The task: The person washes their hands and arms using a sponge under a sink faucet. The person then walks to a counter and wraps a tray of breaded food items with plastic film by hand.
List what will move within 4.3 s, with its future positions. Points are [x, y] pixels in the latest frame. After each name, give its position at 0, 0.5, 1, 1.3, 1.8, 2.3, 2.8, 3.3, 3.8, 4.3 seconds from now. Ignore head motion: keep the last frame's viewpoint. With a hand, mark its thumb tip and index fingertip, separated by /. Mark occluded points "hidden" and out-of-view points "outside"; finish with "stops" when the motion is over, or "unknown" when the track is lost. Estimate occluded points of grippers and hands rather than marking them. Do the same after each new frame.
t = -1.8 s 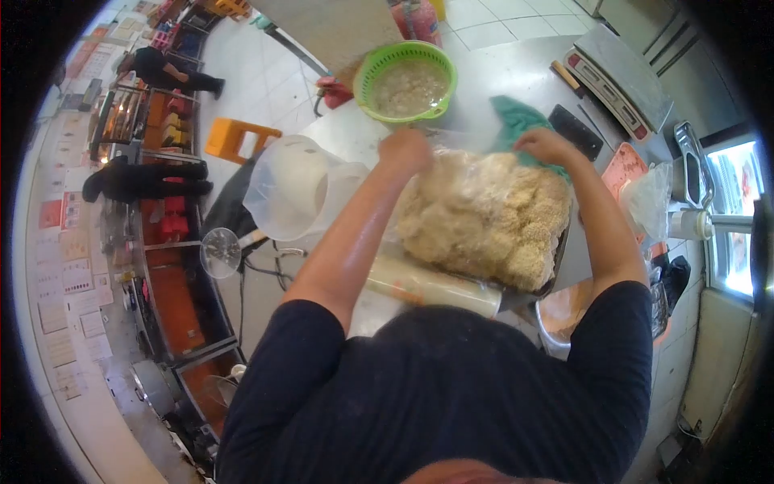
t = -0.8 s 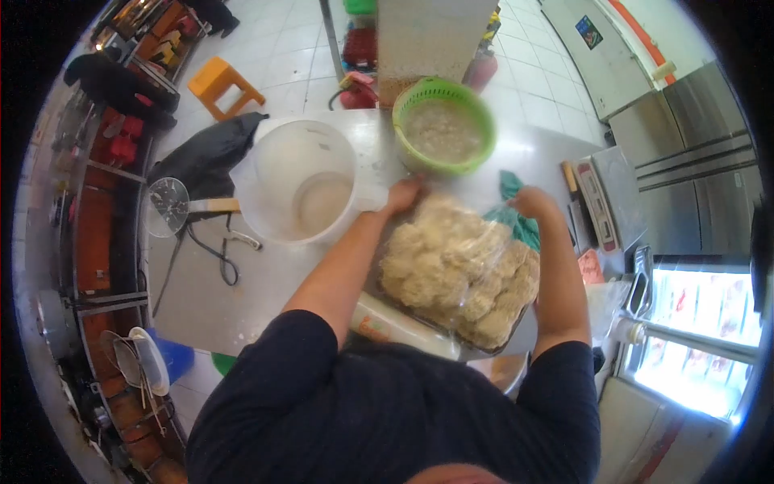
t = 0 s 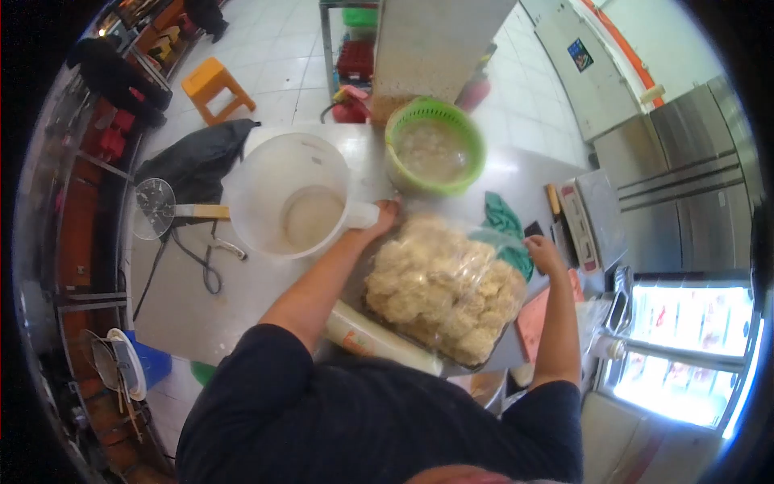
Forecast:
roll of plastic film: [382, 341] [382, 341] [382, 341] [375, 353] [360, 372] [371, 349] stops
left hand: [396, 200]/[394, 207] [358, 266]/[359, 272] [327, 296]/[324, 290] [314, 334]/[309, 329] [303, 357]/[301, 344] [442, 275]/[444, 263] [481, 214]/[472, 208] [487, 149]/[484, 135] [480, 204]/[481, 199] [464, 232]/[460, 226]
right hand: [525, 239]/[526, 241] [523, 309]/[523, 310] [490, 364]/[487, 364] [430, 384]/[426, 377] [409, 406]/[410, 399] [488, 289]/[495, 274] [528, 221]/[525, 213] [565, 186]/[561, 173] [545, 217]/[533, 216] [474, 231]/[476, 229]

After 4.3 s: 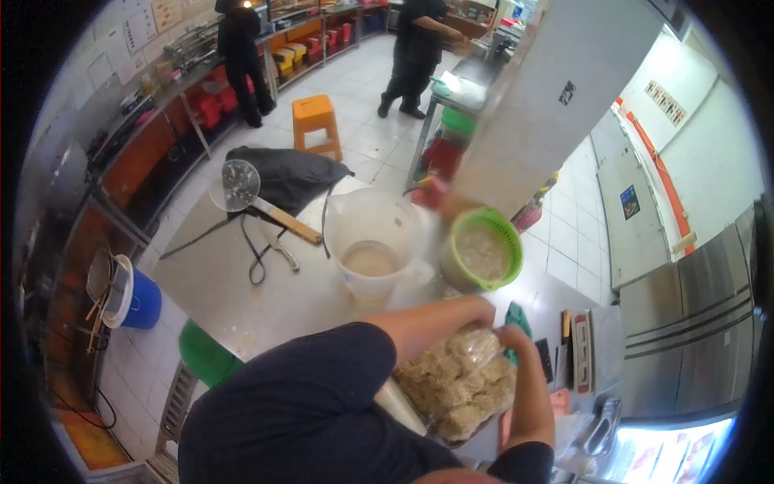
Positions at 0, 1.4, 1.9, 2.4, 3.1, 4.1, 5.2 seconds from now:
metal tray of breaded food: [460, 382] [460, 382] [460, 382] [460, 382] [449, 367] [535, 357] [300, 412]
roll of plastic film: [399, 408] hidden hidden [428, 387] [476, 413] stops
left hand: [486, 325]/[484, 320] [476, 318]/[475, 315] [491, 308]/[488, 308] [384, 346]/[386, 333] [408, 321]/[412, 323] [500, 276]/[508, 274] [263, 364]/[270, 363]
right hand: [492, 332]/[494, 331] [480, 343]/[479, 347] [508, 328]/[510, 337] [526, 425]/[516, 420] [496, 405]/[486, 399] [592, 437]/[591, 425] [345, 471]/[341, 466]

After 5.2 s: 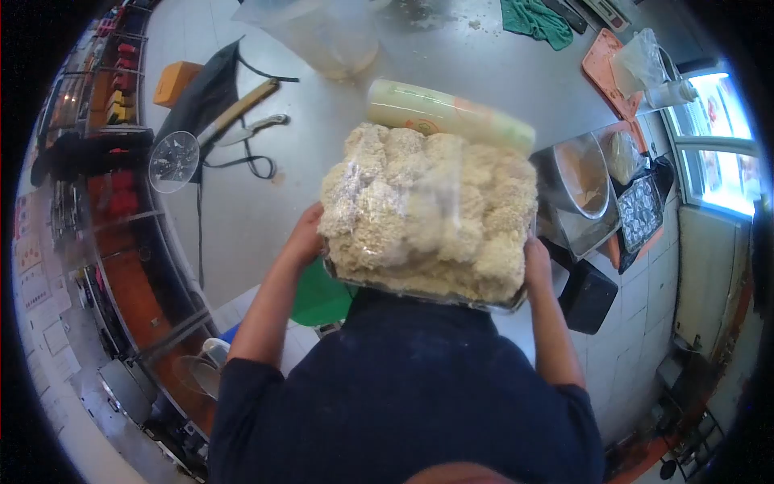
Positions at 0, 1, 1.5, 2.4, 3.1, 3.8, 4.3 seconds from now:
metal tray of breaded food: [429, 215] [465, 88] [477, 80] stops
roll of plastic film: [451, 117] [451, 117] [452, 8] outside [523, 180] [518, 178] [507, 141]
left hand: [345, 207]/[351, 202] [377, 104]/[378, 103] [357, 16]/[357, 20] outside [449, 188]/[442, 182] [450, 183]/[436, 174] [435, 137]/[405, 130]
right hand: [526, 232]/[517, 234] [557, 67]/[548, 70] [502, 7]/[500, 17] outside [580, 172]/[579, 162] [568, 174]/[572, 164] [566, 130]/[572, 115]

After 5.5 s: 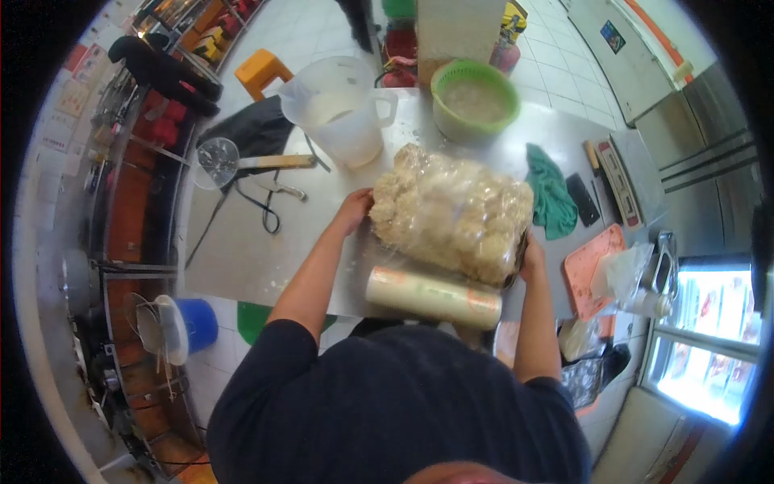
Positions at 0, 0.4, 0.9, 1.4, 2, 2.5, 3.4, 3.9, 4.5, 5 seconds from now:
metal tray of breaded food: [451, 215] [449, 212] [451, 214] [491, 195] [402, 362] [387, 378] [459, 220] stops
roll of plastic film: [433, 298] [433, 298] [433, 298] [433, 298] [433, 298] [433, 298] [479, 187] [501, 172] [451, 348] [464, 311]
left hand: [375, 193]/[378, 189] [393, 191]/[397, 188] [376, 202]/[379, 189] [263, 89]/[277, 65] [303, 338]/[306, 328] [326, 343]/[331, 334] [406, 169]/[396, 163] [425, 141]/[424, 144] [399, 327]/[398, 304] [406, 292]/[404, 267]
right hand: [528, 227]/[513, 224] [528, 226]/[513, 224] [538, 227]/[528, 223] [632, 170]/[613, 154] [490, 352]/[483, 352] [471, 361]/[468, 354] [523, 191]/[520, 189] [561, 162]/[551, 160] [510, 337]/[520, 327] [516, 303]/[529, 296]

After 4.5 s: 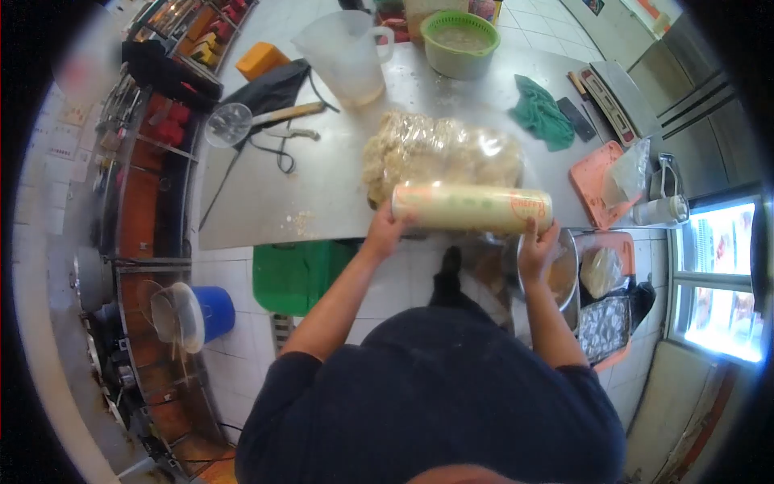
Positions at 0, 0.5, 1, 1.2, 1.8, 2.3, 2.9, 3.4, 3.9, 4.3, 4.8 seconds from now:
roll of plastic film: [472, 208] [470, 175] [469, 154] [467, 157] [471, 177] [481, 169] [478, 180] [476, 215] [474, 220] [477, 216] [476, 214]
left hand: [416, 211]/[414, 194] [419, 178]/[415, 160] [416, 152]/[414, 141] [417, 163]/[410, 151] [419, 183]/[415, 173] [430, 177]/[424, 169] [425, 190]/[422, 183] [422, 205]/[418, 203] [425, 207]/[421, 216] [432, 187]/[415, 187] [426, 204]/[418, 194]
right hand: [531, 217]/[538, 211] [529, 185]/[540, 182] [539, 162]/[538, 158] [528, 176]/[533, 170] [530, 184]/[533, 181] [547, 174]/[544, 171] [540, 188]/[543, 183] [535, 209]/[540, 206] [533, 213]/[535, 219] [534, 187]/[544, 191] [536, 204]/[542, 199]

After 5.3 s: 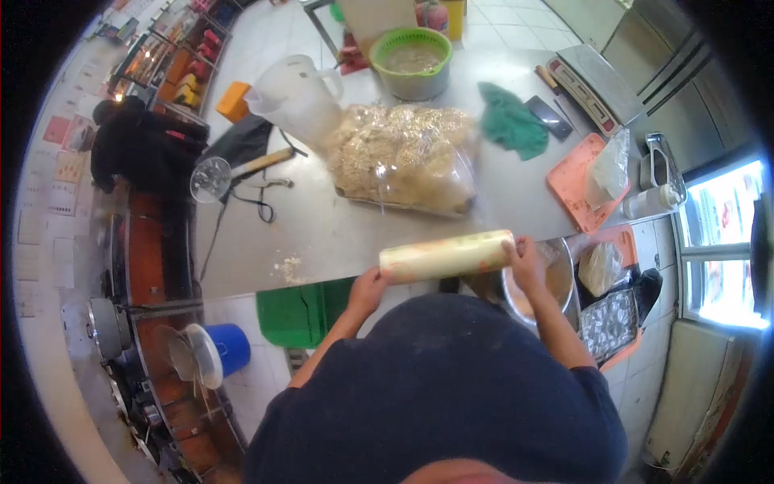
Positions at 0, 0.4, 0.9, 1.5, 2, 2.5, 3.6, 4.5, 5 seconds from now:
roll of plastic film: [446, 257] [403, 355] [407, 349] [401, 339] [407, 381] stops
left hand: [390, 269]/[388, 269] [391, 267]/[382, 275] [392, 271]/[382, 280] [420, 261]/[413, 240] [457, 253]/[455, 249] [458, 250]/[463, 232] [453, 252]/[457, 226] [450, 241]/[454, 230] [429, 244]/[433, 236]
right hand: [509, 242]/[514, 242] [502, 247]/[515, 251] [491, 255]/[511, 250] [488, 259]/[496, 241] [480, 248]/[483, 242] [471, 251]/[472, 244] [477, 220]/[472, 223] [447, 262]/[447, 252] [431, 250]/[435, 240]

